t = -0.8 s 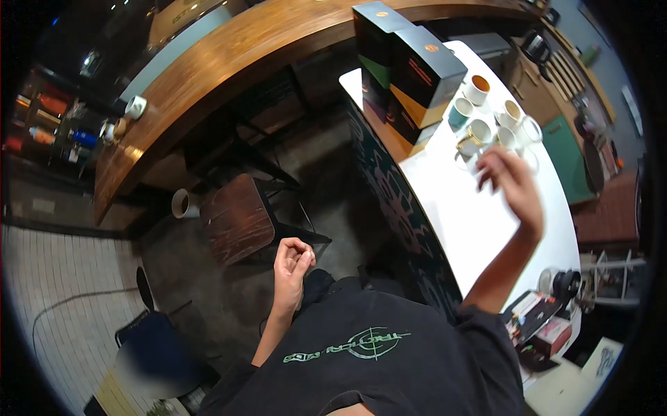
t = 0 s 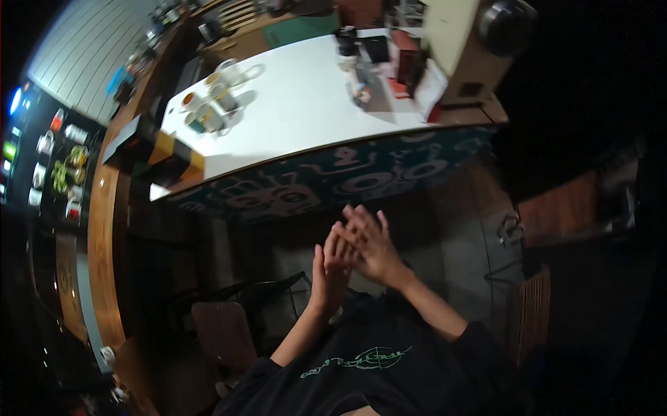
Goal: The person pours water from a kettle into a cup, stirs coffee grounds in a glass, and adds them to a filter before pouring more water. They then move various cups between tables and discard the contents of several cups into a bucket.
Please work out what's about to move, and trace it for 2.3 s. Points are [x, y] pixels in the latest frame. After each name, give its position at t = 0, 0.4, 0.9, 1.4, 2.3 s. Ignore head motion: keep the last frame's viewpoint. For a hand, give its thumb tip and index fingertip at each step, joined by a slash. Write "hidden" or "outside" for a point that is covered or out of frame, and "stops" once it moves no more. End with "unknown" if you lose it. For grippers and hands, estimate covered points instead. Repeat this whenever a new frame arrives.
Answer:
left hand: [321, 245]/[338, 223] [540, 263]/[552, 238] [564, 182]/[563, 179] [555, 90]/[556, 95] [541, 68]/[538, 67]
right hand: [346, 261]/[343, 227] [543, 224]/[520, 214] [574, 176]/[561, 174] [566, 95]/[559, 95] [528, 49]/[528, 55]

